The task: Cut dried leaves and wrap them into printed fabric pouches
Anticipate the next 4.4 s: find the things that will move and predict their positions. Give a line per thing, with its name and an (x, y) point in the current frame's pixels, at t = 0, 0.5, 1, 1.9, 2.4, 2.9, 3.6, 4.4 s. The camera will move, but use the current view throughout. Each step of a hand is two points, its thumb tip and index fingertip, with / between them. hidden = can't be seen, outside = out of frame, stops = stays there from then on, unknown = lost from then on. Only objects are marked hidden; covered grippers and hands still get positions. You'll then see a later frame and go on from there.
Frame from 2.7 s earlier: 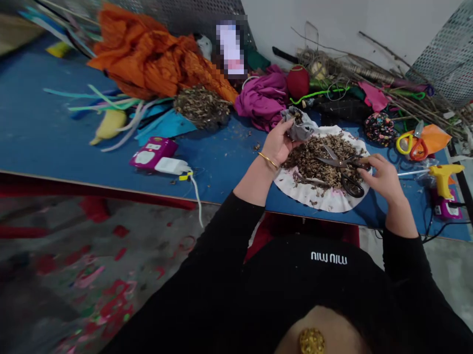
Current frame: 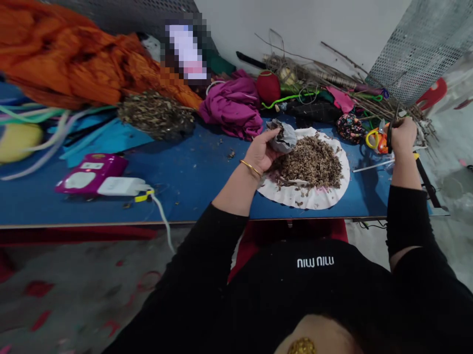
dark metal scissors: (392, 128) (369, 118) (366, 135) stops
grey fabric pouch of dried leaves: (282, 137) (285, 136) (294, 141) (292, 141) (293, 151) (291, 148) (290, 142) (287, 139)
left hand: (280, 130)/(280, 129) (288, 135)/(286, 131) (292, 152)/(296, 131) (295, 140)/(292, 133) (295, 132)/(294, 134) (292, 132)/(292, 129) (288, 129)/(289, 130) (289, 134)/(287, 127)
right hand: (383, 128)/(389, 129) (333, 119)/(336, 117) unknown

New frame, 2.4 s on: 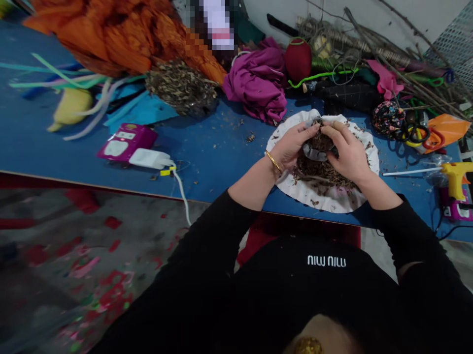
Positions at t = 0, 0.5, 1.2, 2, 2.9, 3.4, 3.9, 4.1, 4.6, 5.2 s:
grey fabric pouch of dried leaves: (319, 144) (317, 140) (318, 133) (314, 128) (308, 122) (263, 112) (255, 121) (248, 121) stops
clump of dried leaves: hidden hidden (341, 130) (349, 123) (359, 116) (355, 131) (354, 132) (355, 130) (338, 140) (327, 139)
left hand: (325, 122)/(323, 123) (321, 120)/(320, 117) (317, 117)/(317, 117) (317, 123)/(315, 114) (302, 116)/(306, 114) (262, 105)/(261, 102) (266, 116)/(247, 91) (320, 119)/(315, 114) (342, 137)/(339, 135) (332, 133)/(327, 133)
right hand: (330, 151)/(315, 126) (331, 147)/(317, 129) (328, 142)/(342, 107) (334, 139)/(346, 105) (358, 123)/(354, 109) (351, 139)/(352, 122) (346, 142)/(350, 123) (347, 145)/(351, 120) (327, 156)/(332, 127) (415, 133)/(422, 132)

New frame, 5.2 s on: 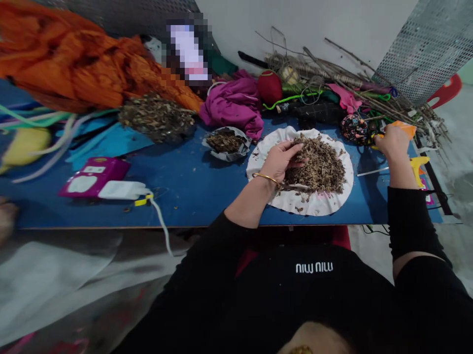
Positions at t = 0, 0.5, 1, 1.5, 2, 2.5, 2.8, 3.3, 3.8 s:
dark metal scissors: (375, 136) (382, 132) (389, 129) (377, 133) (329, 158) (327, 163) stops
left hand: (305, 144)/(301, 144) (305, 146)/(303, 147) (306, 146)/(307, 146) (303, 145)/(303, 142) (302, 146)/(303, 141) (305, 153)/(308, 150) (304, 154)/(308, 150) (307, 156)/(312, 156) (307, 158)/(312, 157)
right hand: (377, 136)/(382, 134) (369, 137)/(375, 132) (388, 135)/(396, 131) (357, 145)/(365, 129) (328, 173)/(331, 156) (327, 174)/(326, 164) stops

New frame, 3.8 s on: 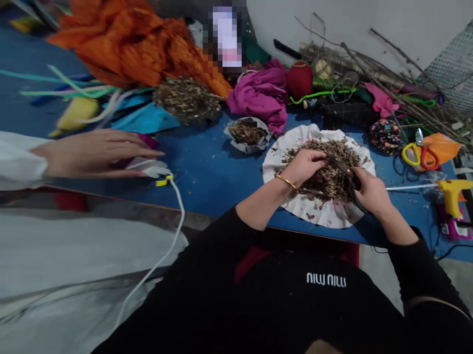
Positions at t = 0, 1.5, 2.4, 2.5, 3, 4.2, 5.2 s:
left hand: (329, 163)/(335, 164) (327, 156)/(329, 150) (329, 161)/(328, 158) (330, 163)/(328, 160) (327, 164)/(328, 162) (326, 157)/(326, 148) (332, 165)/(327, 159)

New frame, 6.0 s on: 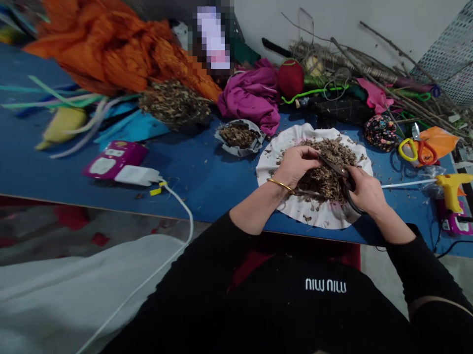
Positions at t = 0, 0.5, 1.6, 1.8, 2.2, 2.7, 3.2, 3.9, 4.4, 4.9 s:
left hand: (324, 165)/(320, 159) (323, 164)/(318, 158) (326, 169)/(321, 164) (327, 171)/(324, 166) (325, 165)/(323, 158) (321, 156)/(317, 149) (323, 158)/(318, 152) (327, 163)/(320, 158) stops

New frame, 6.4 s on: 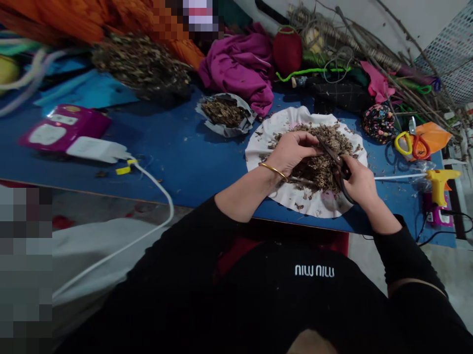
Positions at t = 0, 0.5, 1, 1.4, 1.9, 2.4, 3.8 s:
left hand: (324, 153)/(317, 147) (317, 139)/(313, 126) (318, 144)/(314, 135) (326, 152)/(319, 148) (323, 153)/(317, 150) (323, 156)/(318, 152) (318, 143)/(312, 136)

